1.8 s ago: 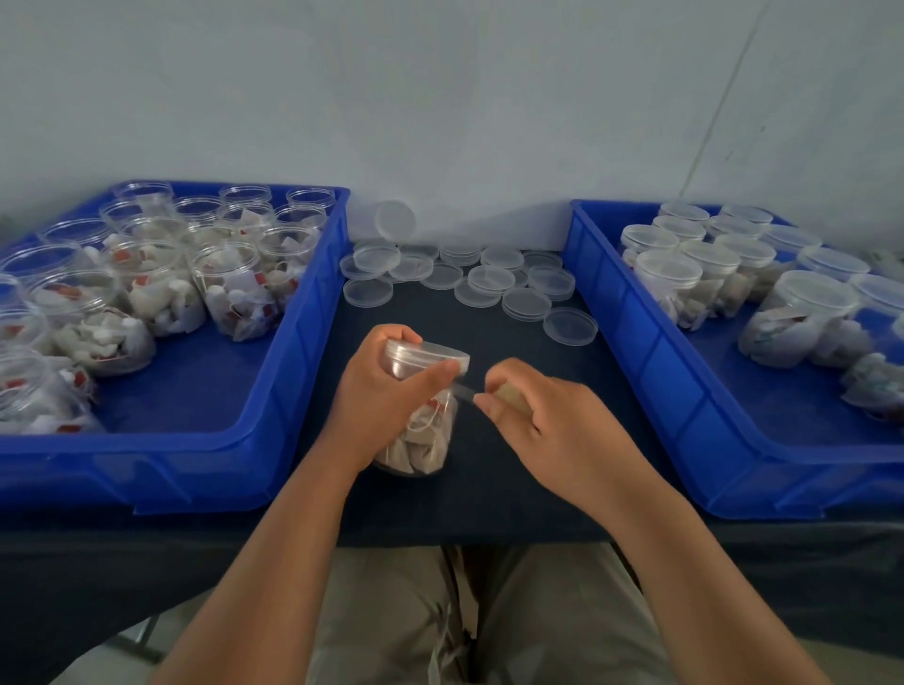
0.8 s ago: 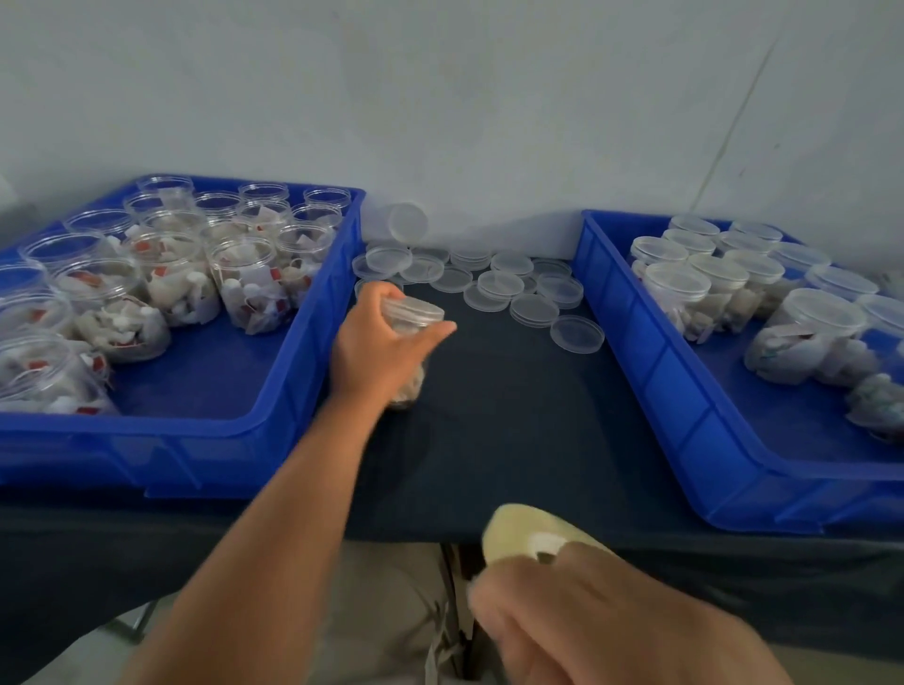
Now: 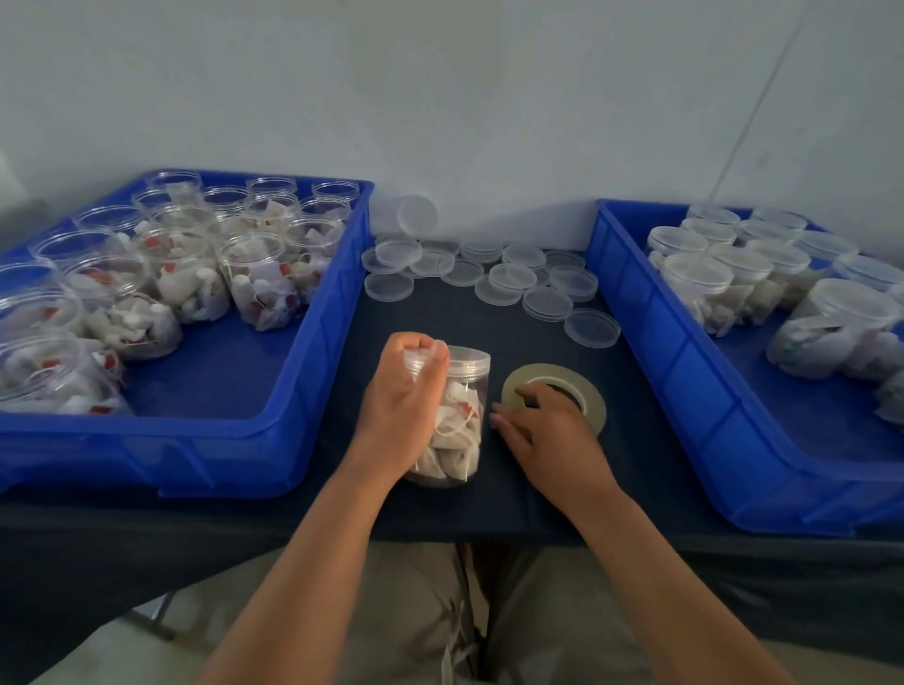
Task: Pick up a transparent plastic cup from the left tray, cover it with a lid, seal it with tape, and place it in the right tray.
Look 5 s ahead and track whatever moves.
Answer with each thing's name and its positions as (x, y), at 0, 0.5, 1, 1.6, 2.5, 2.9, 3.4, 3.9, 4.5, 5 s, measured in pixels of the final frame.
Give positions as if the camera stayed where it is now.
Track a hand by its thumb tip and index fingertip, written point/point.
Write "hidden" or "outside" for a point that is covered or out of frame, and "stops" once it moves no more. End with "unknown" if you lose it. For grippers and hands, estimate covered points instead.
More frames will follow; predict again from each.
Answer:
clear plastic cup of sachets: (448, 415) (451, 427) (459, 428) (752, 249) (742, 319) stops
clear plastic cup of sachets: (261, 281) (261, 281) (261, 281) (261, 281) (261, 281) (261, 281) (261, 281) (257, 285) (223, 185) (457, 361)
left hand: (439, 342)/(439, 345) (443, 343)/(451, 354) (424, 342)/(456, 352) (496, 344)/(505, 315) (478, 409)/(487, 414) (476, 406)/(485, 412) (467, 402)/(474, 411) (260, 278)/(269, 252) (241, 173)/(207, 184) (482, 372)/(444, 357)
right hand: (498, 411)/(497, 407) (471, 362)/(447, 351) (482, 361)/(456, 350) (716, 218)/(766, 162) (716, 317)/(751, 283) (728, 252)/(784, 226) (501, 379)/(477, 405) (455, 422)/(460, 434) (461, 410)/(466, 428) (443, 436)/(501, 346)

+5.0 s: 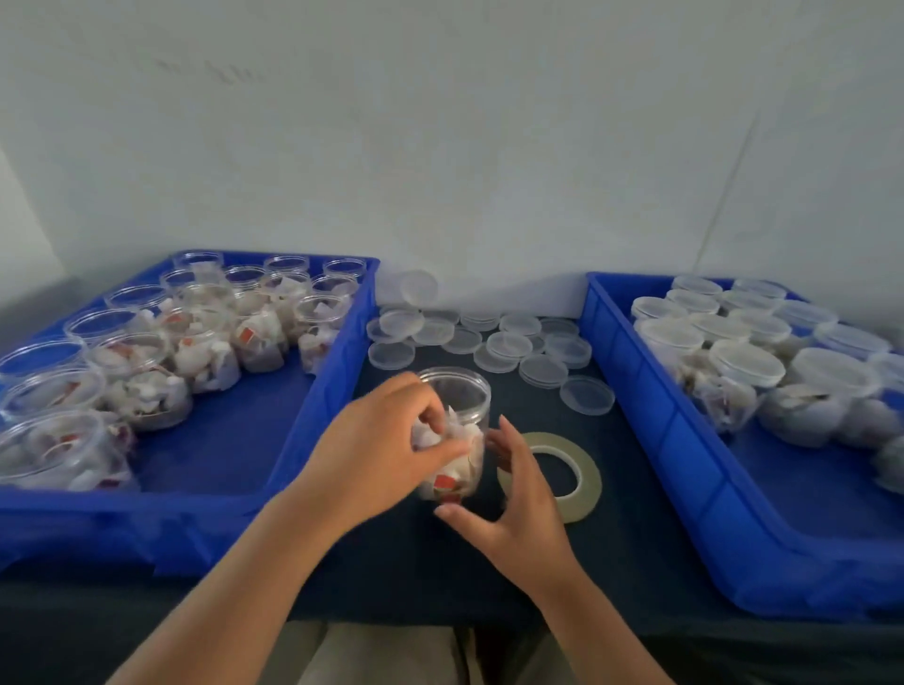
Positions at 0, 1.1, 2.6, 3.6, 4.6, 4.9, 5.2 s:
clear plastic cup of sachets: (452, 432) (468, 459) (480, 462) (478, 475) (483, 483) stops
round translucent plastic lid: (391, 353) (425, 414) (481, 415) (478, 450) stops
left hand: (473, 446)/(438, 431) (435, 422)/(410, 397) (554, 463)/(510, 420) (512, 490)/(489, 397) (539, 456)/(488, 414) (521, 454)/(504, 428) (524, 469)/(503, 424)
right hand: (437, 511)/(495, 417) (434, 508)/(487, 420) (441, 493)/(458, 447) (435, 517)/(463, 448) (440, 507)/(458, 448) (433, 520)/(464, 455) (436, 511)/(466, 450)

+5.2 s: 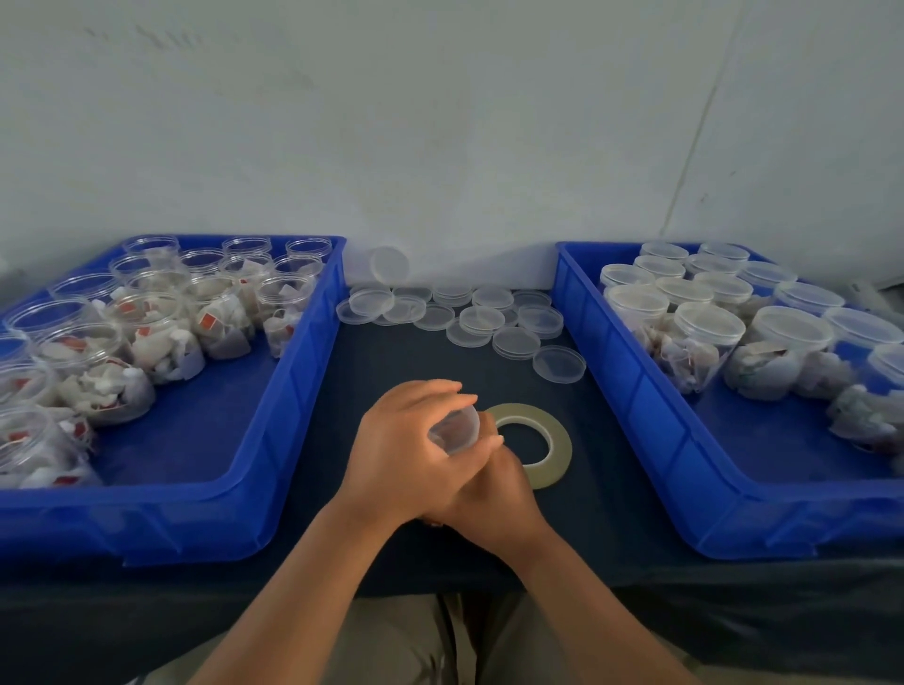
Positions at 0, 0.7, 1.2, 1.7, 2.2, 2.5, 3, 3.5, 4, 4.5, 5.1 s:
roll of yellowish clear tape: (523, 445) (539, 451) (495, 458) (484, 460) (486, 447) (489, 450) (507, 447) (501, 459) (507, 454) (500, 446) (487, 453)
clear plastic cup of sachets: (449, 458) (433, 447) (426, 443) (426, 443) (426, 443) (426, 443) (431, 427) (432, 456) (427, 454) (427, 455) (418, 454)
round translucent plastic lid: (448, 425) (433, 413) (425, 410) (425, 410) (425, 410) (425, 410) (433, 396) (434, 410) (429, 410) (431, 409) (421, 408)
left hand: (492, 437)/(471, 395) (470, 438)/(429, 389) (487, 452)/(481, 428) (496, 462)/(480, 440) (447, 426)/(451, 445) (411, 445)/(402, 442) (460, 423)/(409, 365) (482, 458)/(429, 381) (487, 461)/(423, 394) (459, 428)/(423, 395) (444, 423)/(415, 387)
right hand: (408, 485)/(436, 424) (496, 471)/(526, 474) (531, 441)/(502, 473) (500, 464)/(468, 430) (483, 459)/(461, 437) (499, 457)/(472, 452) (480, 435)/(468, 436) (464, 431)/(464, 429) (483, 447)/(471, 444) (465, 431)/(464, 432) (452, 449)/(447, 437)

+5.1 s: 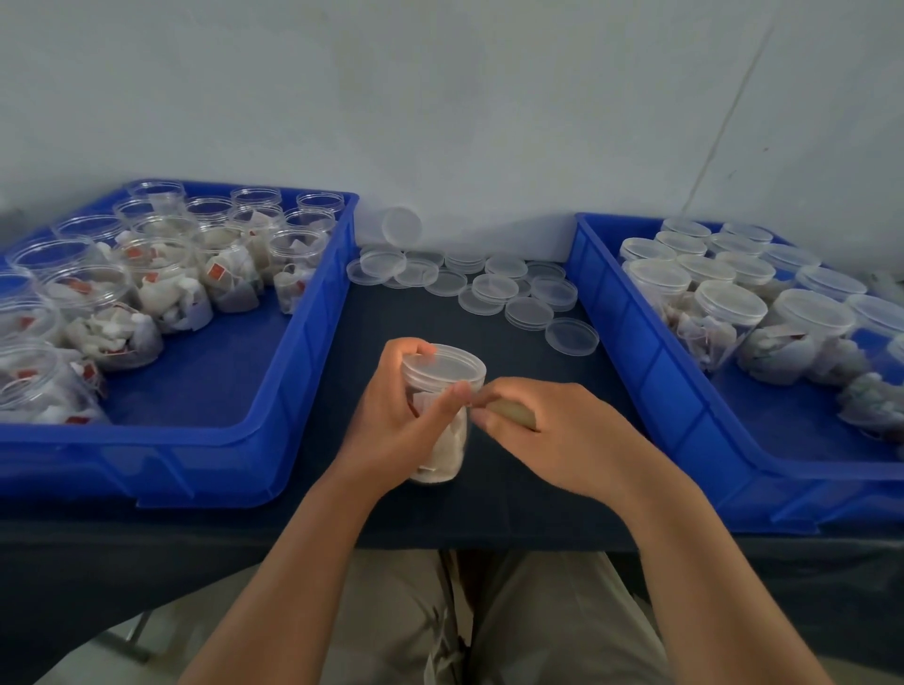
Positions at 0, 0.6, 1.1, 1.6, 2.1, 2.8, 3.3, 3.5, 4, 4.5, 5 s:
roll of yellowish clear tape: (513, 414) (514, 400) (503, 400) (491, 400) (511, 387) (537, 369) (506, 387) (509, 385) (517, 380) (493, 394) (494, 359)
clear plastic cup of sachets: (439, 412) (435, 427) (442, 419) (429, 412) (435, 434) (442, 428) (431, 426) (429, 436) (437, 432) (420, 424) (440, 429)
left hand: (467, 383)/(436, 347) (441, 373)/(447, 363) (417, 352)/(417, 325) (477, 359)/(420, 332) (441, 358)/(448, 378) (482, 358)/(448, 350) (453, 356)/(452, 347) (441, 362)/(449, 374) (463, 360)/(431, 335) (454, 360)/(430, 345) (446, 369)/(445, 352)
right hand: (472, 410)/(465, 399) (500, 388)/(480, 359) (483, 386)/(470, 351) (503, 384)/(492, 354) (497, 370)/(476, 364) (506, 366)/(491, 351) (508, 365)/(494, 375) (493, 362)/(475, 362) (491, 371)/(489, 412) (489, 389)/(471, 362) (496, 361)/(469, 366)

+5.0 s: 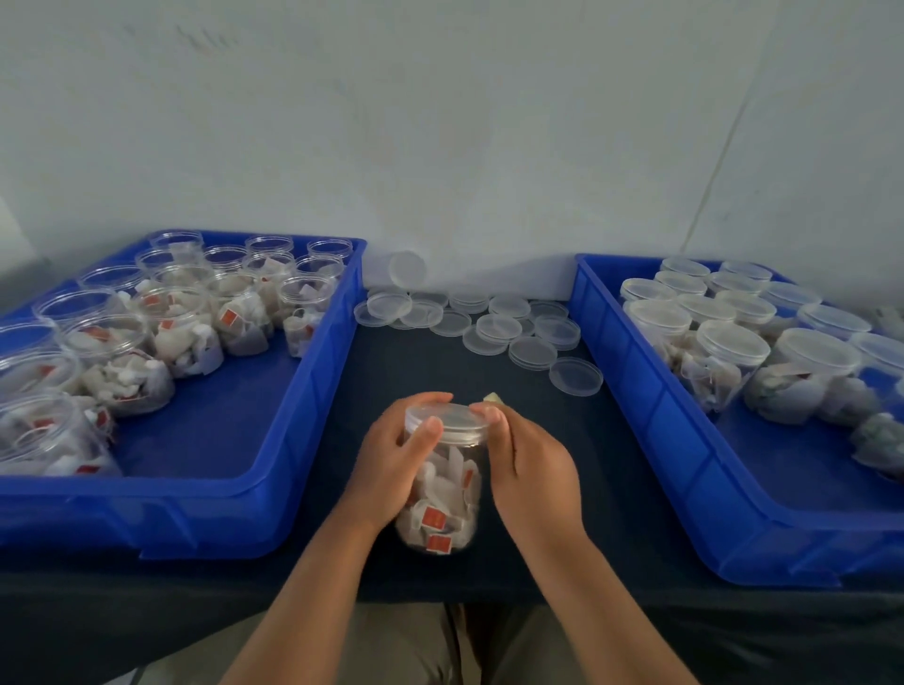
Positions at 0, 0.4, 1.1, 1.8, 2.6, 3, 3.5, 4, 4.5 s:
roll of yellowish clear tape: (496, 405) (517, 413) (525, 407) (531, 429) (516, 424) (519, 433) (556, 438) (587, 443) (534, 462)
clear plastic cup of sachets: (442, 477) (443, 470) (424, 462) (455, 500) (428, 473) (431, 478) (444, 457) (410, 444) (424, 473)
round translucent plastic lid: (446, 421) (448, 416) (439, 412) (463, 443) (441, 420) (442, 422) (453, 405) (411, 391) (424, 416)
left hand: (447, 416)/(448, 398) (506, 427)/(426, 378) (447, 408)/(435, 378) (452, 417)/(450, 415) (461, 405)/(429, 391) (464, 425)/(432, 399) (486, 418)/(443, 388) (435, 403)/(396, 375) (446, 433)/(412, 395)
right hand: (496, 408)/(471, 411) (485, 422)/(474, 419) (499, 411)/(480, 392) (505, 423)/(488, 452) (483, 436)/(464, 407) (477, 445)/(486, 432) (503, 456)/(527, 499) (524, 445)/(525, 441) (475, 479)/(482, 423)

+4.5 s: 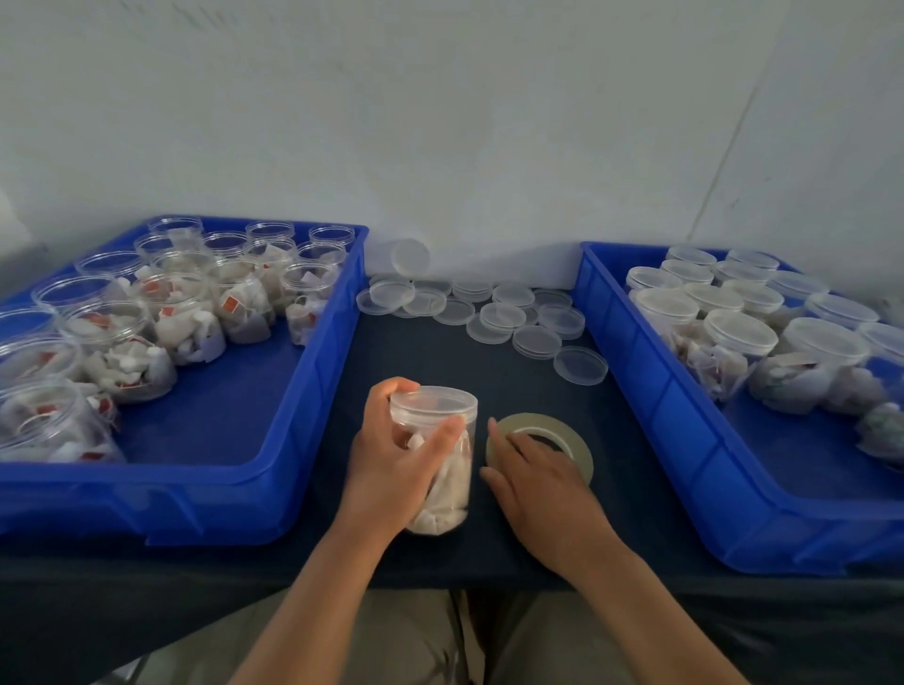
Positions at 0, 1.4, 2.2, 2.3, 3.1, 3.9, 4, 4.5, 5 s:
clear plastic cup of sachets: (434, 460) (455, 455) (727, 391) (724, 380) (709, 358) stops
round translucent plastic lid: (434, 404) (464, 407) (728, 361) (725, 356) (705, 340) stops
clear plastic cup of sachets: (120, 353) (120, 353) (120, 353) (120, 353) (120, 353) (145, 379) (149, 382) (164, 398) (112, 273)
clear plastic cup of sachets: (185, 321) (185, 321) (185, 321) (185, 321) (185, 321) (171, 319) (173, 320) (241, 365) (243, 371)
left hand: (454, 421)/(420, 382) (403, 385)/(436, 363) (706, 416)/(719, 378) (757, 460)/(768, 416) (533, 442)/(530, 432) (189, 349)/(170, 297) (190, 347)/(170, 302) (235, 371)/(214, 358) (157, 260)/(162, 174)
right hand: (482, 467)/(488, 412) (438, 460)/(459, 369) (698, 395)/(744, 341) (696, 384)/(735, 330) (550, 393)/(542, 372) (433, 488)/(441, 482) (433, 489)/(441, 485) (432, 487)/(443, 495) (431, 495)/(437, 488)

